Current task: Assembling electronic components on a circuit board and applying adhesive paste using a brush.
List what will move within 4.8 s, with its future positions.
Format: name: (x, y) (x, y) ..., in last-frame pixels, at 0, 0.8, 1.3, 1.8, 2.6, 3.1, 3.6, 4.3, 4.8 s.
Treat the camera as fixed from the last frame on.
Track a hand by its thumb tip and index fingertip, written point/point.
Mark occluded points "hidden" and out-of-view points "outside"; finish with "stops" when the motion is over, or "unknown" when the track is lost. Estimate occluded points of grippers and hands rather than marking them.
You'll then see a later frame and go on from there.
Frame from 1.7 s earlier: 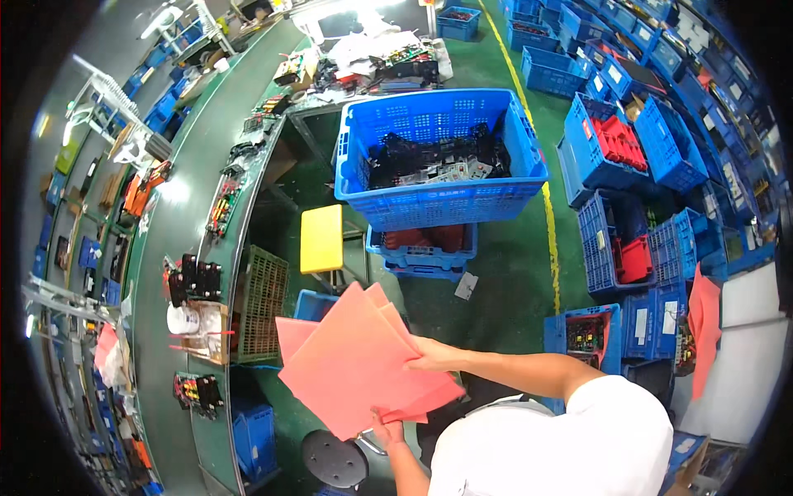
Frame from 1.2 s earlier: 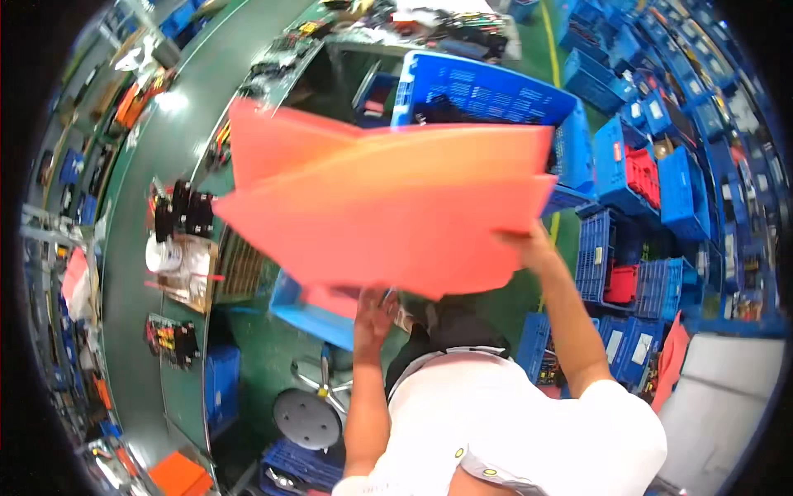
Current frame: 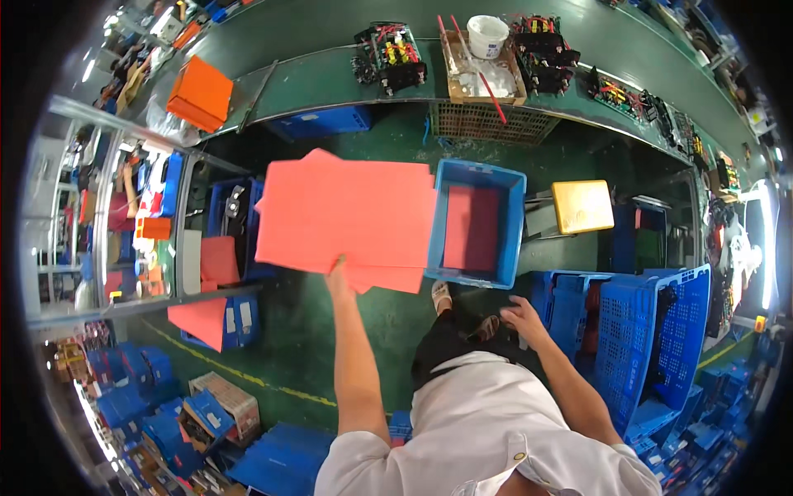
left hand: (343, 257)/(334, 250) (408, 325)/(406, 325) (420, 225)/(419, 224) (499, 144)/(494, 144) (608, 156)/(606, 157) (547, 215)/(549, 226) (537, 189)/(536, 201) (492, 223)/(492, 233) (514, 113)/(516, 118)
right hand: (502, 315)/(508, 300) (546, 327)/(551, 321) (673, 260)/(679, 257) (670, 258)/(674, 253) (663, 289)/(667, 289) (665, 227)/(662, 230) (619, 202)/(611, 203) (591, 206)/(588, 205) (614, 162)/(604, 149)

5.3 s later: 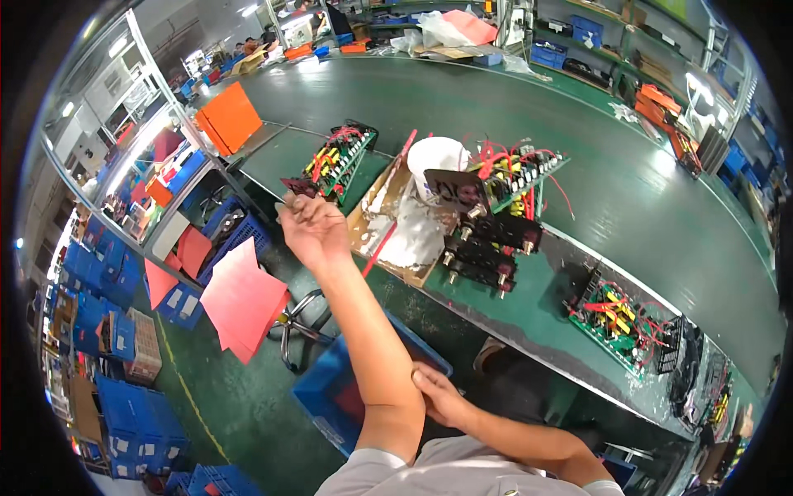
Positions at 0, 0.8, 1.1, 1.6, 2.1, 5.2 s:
left hand: (278, 204)/(289, 199) (295, 220)/(305, 219) (292, 229)/(304, 228) (245, 224)/(253, 220) (302, 189)/(295, 190) (535, 286)/(531, 270)
right hand: (413, 373)/(397, 367) (404, 351)/(388, 345) (406, 347)/(390, 347) (382, 375)/(361, 397) (494, 403)/(495, 404) (533, 406)/(531, 367)

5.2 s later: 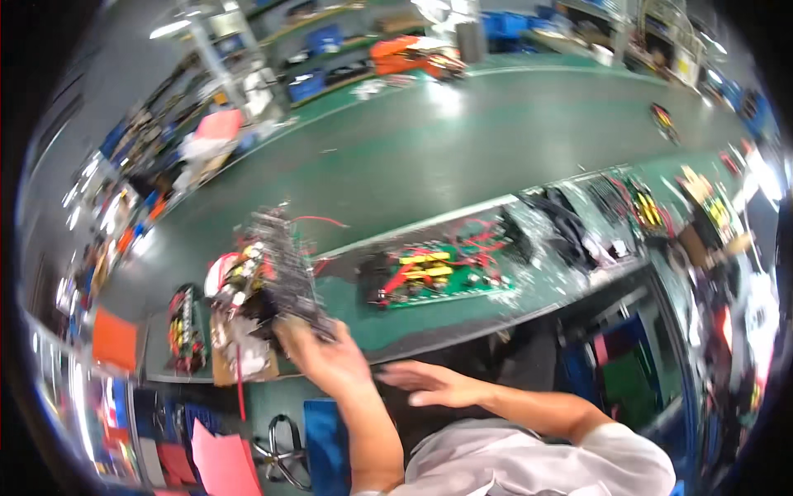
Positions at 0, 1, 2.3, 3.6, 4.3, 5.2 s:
black perforated plate: (291, 273) (225, 137) hidden (528, 217) (463, 222) (450, 239)
left hand: (293, 333)/(290, 321) (227, 168)/(236, 156) (423, 237)/(417, 230) (482, 292)/(484, 255) (451, 296)/(452, 256) (449, 283)/(446, 253)
right hand: (410, 402)/(386, 373) (376, 393)/(346, 433) (490, 261)/(498, 224) (537, 245)/(542, 239) (478, 227)/(471, 218) (469, 241)/(462, 237)

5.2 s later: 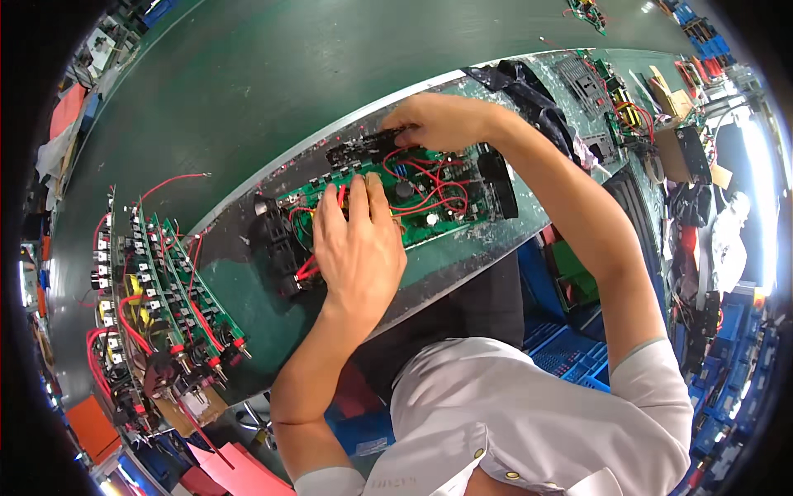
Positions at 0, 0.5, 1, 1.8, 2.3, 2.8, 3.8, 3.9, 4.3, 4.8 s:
black perforated plate: (369, 148) (374, 167) (342, 180) (409, 161) (378, 235) stops
left hand: (386, 221)/(372, 179) (386, 218)/(372, 179) (386, 212)/(373, 191) (366, 239)/(335, 176) (345, 265)/(336, 246) (342, 260)/(332, 242) stops
right hand: (401, 146)/(388, 139) (416, 158)/(386, 151) (381, 173)/(351, 166) (462, 180)/(442, 147) (426, 234)/(425, 216) (425, 233)/(421, 217) (418, 230)/(421, 214) (418, 230)/(423, 216) stops

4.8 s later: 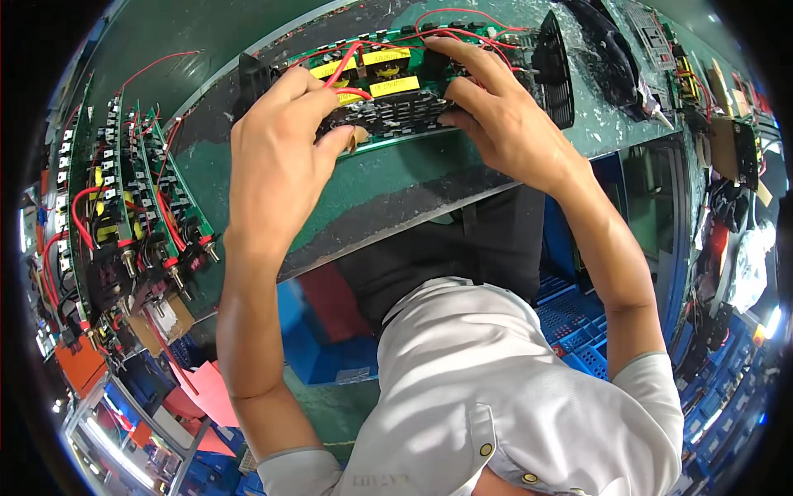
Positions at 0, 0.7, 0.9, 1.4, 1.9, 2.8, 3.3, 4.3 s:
black perforated plate: (396, 118) (485, 72) (480, 60) (389, 98) (398, 152) hidden hidden hidden
green circuit board with red wires: (404, 88) (405, 79) (405, 79) (405, 79) (405, 79) (413, 86) (361, 111) (361, 111)
left hand: (351, 137)/(334, 107) (417, 307)/(417, 289) (420, 289)/(414, 278) (431, 270)/(427, 264) (439, 269)/(443, 255) (334, 149)/(270, 110) unknown
right hand: (451, 117)/(461, 104) (530, 110)/(549, 107) (520, 103)/(518, 73) (442, 150)/(436, 139) (462, 185)/(446, 171) (587, 88)/(581, 64) (285, 382)/(230, 326) (296, 349)/(310, 366)

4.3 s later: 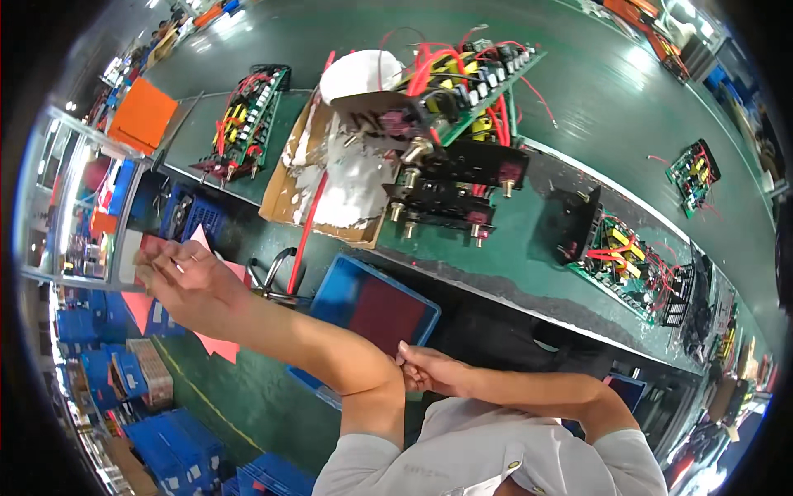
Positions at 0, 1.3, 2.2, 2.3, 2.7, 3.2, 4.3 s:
red-handled brush: (310, 226) (312, 230) (374, 232) (372, 234) (374, 241) (374, 249) (388, 241)
left hand: (137, 275)/(138, 251) (319, 285)/(307, 269) (487, 356)/(486, 348) (489, 351)/(500, 352) (498, 349)/(507, 352) (508, 357)/(513, 359) (301, 354)/(319, 357)
right hand: (403, 347)/(390, 368) (346, 281)/(320, 233) (367, 233)/(361, 215) (367, 233)/(363, 217) (378, 239)/(364, 218) (376, 249)/(362, 232) (384, 242)/(369, 225)

